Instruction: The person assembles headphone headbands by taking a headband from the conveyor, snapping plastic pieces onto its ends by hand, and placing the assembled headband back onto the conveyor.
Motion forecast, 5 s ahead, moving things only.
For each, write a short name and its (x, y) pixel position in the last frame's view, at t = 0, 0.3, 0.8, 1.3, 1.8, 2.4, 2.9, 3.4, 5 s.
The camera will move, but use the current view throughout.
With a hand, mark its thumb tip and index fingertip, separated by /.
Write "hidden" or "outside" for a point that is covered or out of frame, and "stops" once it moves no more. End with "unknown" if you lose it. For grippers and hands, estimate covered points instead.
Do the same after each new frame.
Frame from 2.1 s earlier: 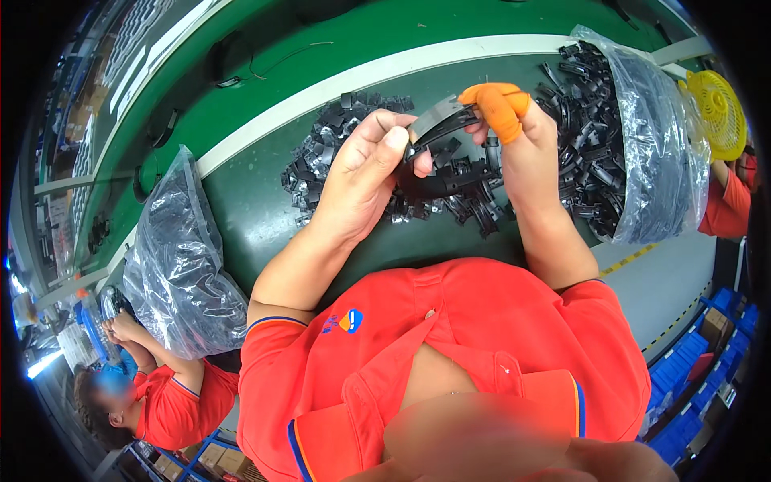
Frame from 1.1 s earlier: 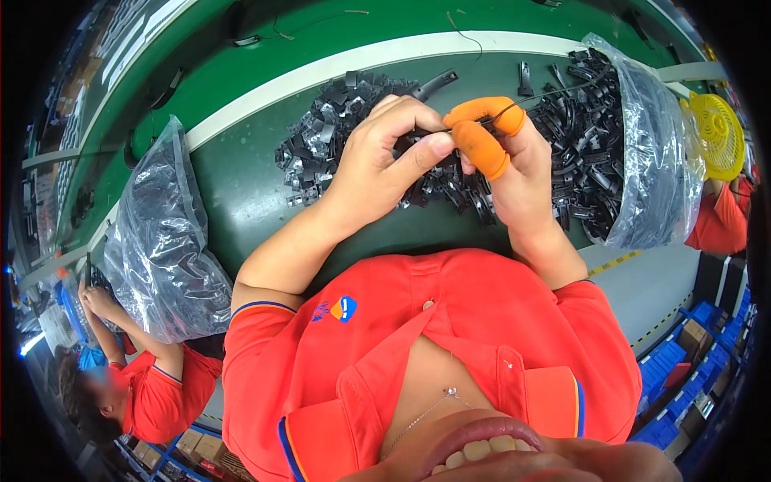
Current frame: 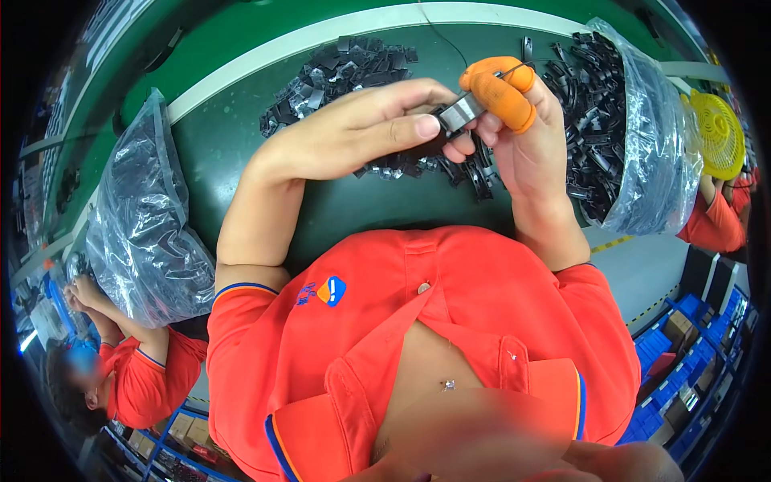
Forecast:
black headband with metal ends: (422, 139) (388, 86) (360, 69) (412, 74) (437, 65) (461, 88) (442, 100) (475, 115) outside
black plastic end piece: (463, 116) (453, 87) (433, 35) outside (426, 5) (468, 38) (469, 53) (491, 69) hidden
small black plastic cover: hidden hidden hidden (514, 66) (466, 74) hidden hidden hidden hidden
left hand: (442, 127)/(467, 125) (381, 51)/(416, 42) (289, 13)/outside (404, 57)/(424, 30) (444, 90)/(433, 48) (454, 116)/(450, 79) (446, 113)/(452, 88) (469, 135)/(483, 105) outside
right hand: (494, 83)/(468, 73) (529, 55)/(487, 42) (505, 78)/(496, 63) (532, 70)/(498, 43) (505, 75)/(493, 48) (472, 70)/(442, 47) (446, 97)/(431, 69) (448, 132)/(455, 81) outside

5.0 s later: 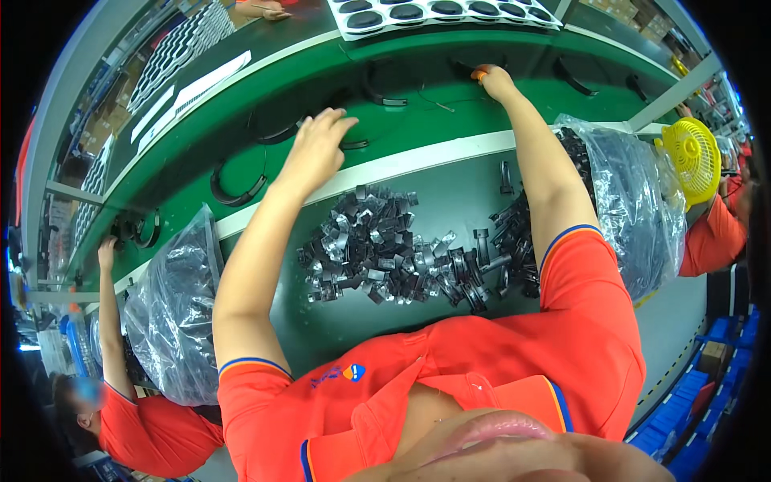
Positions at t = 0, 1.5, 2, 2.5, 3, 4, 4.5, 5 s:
black headband with metal ends: (465, 70) (409, 126) stops
black headband with metal ends: (275, 136) (194, 106) (387, 312) (391, 274) (407, 301) (405, 299) (406, 283) (403, 271)
black plastic end piece: (506, 177) (492, 167) (491, 206) (462, 222) (433, 252) (438, 252) (427, 251) (424, 252)
left hand: (333, 144)/(351, 120) (172, 73)/(172, 73) (368, 256)/(403, 243) (374, 230)/(402, 223) (392, 242)/(418, 230) (396, 246)/(412, 244) (392, 239)/(409, 241) (402, 246)/(417, 259)
right hand: (480, 75)/(475, 75) (492, 172)/(496, 155) (515, 182)/(509, 170) (501, 227)/(489, 198) (445, 247)/(437, 222) (473, 233)/(457, 225) (473, 225)/(435, 218) (462, 236)/(421, 229)

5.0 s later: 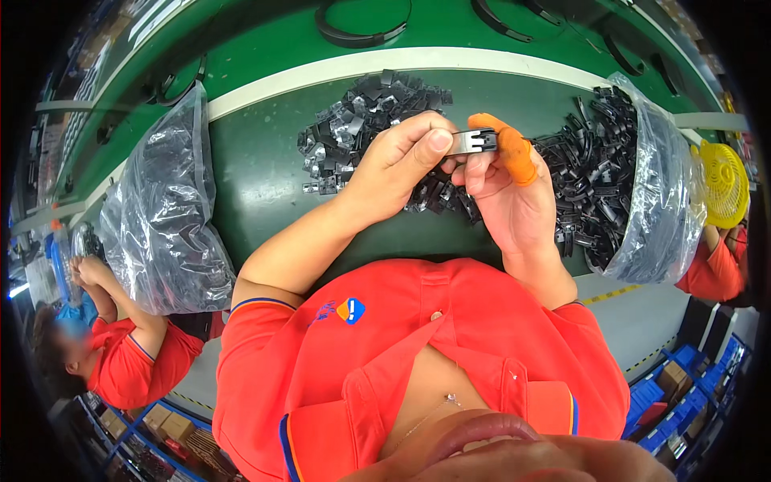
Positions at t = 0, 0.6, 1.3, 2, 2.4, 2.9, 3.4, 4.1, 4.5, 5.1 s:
black headband with metal ends: (443, 163) (443, 186) (446, 179) (332, 122) (362, 125) (448, 141) (458, 152) (468, 165) (454, 170) (458, 166)
black plastic end piece: (484, 141) (479, 164) (478, 165) hidden hidden (449, 67) (464, 81) (499, 125) (496, 137) (500, 124)
left hand: (448, 132)/(456, 155) (462, 198)/(469, 157) (456, 194)/(469, 166) (252, 69)/(304, 29) (295, 71)/(343, 37) (447, 147)/(456, 109) (456, 172)/(457, 122) (474, 188)/(477, 151) (463, 186)/(471, 156) (463, 172)/(471, 158)
right hand: (521, 143)/(470, 121) (494, 142)/(482, 135) (501, 139)/(481, 139) (528, 105)/(515, 95) (493, 148)/(485, 137) (507, 151)/(509, 129) (478, 165)/(492, 141) (479, 160)/(468, 129) (469, 171)/(461, 134) (450, 197)/(455, 131)

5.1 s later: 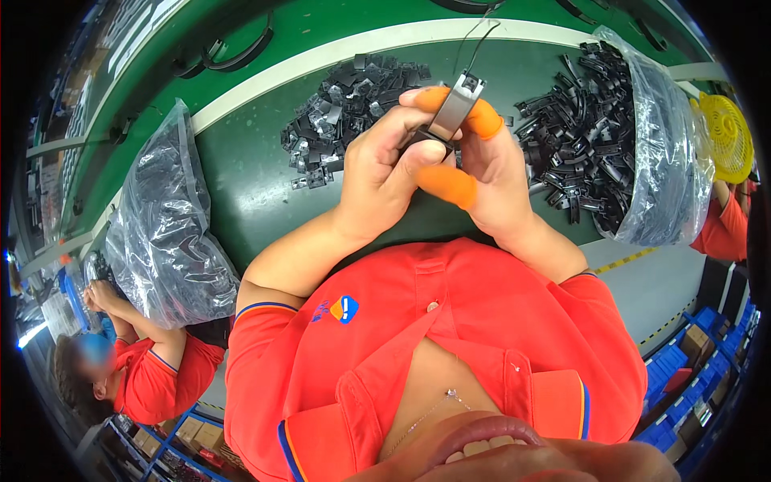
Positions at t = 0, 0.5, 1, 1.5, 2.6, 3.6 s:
black headband with metal ends: (431, 139) (436, 169) (441, 168) (443, 158) (481, 134) (218, 2)
black plastic end piece: (469, 87) (468, 137) (471, 140) (478, 124) hidden hidden
left hand: (438, 144)/(447, 128) (476, 208)/(464, 153) (492, 211)/(485, 167) (485, 188)/(475, 146) (486, 164)/(490, 122) outside/(223, 2)
right hand: (424, 172)/(421, 103) (429, 178)/(430, 143) (445, 174)/(438, 142) (450, 165)/(439, 138) (528, 119)/(494, 83) (554, 121)/(545, 97)

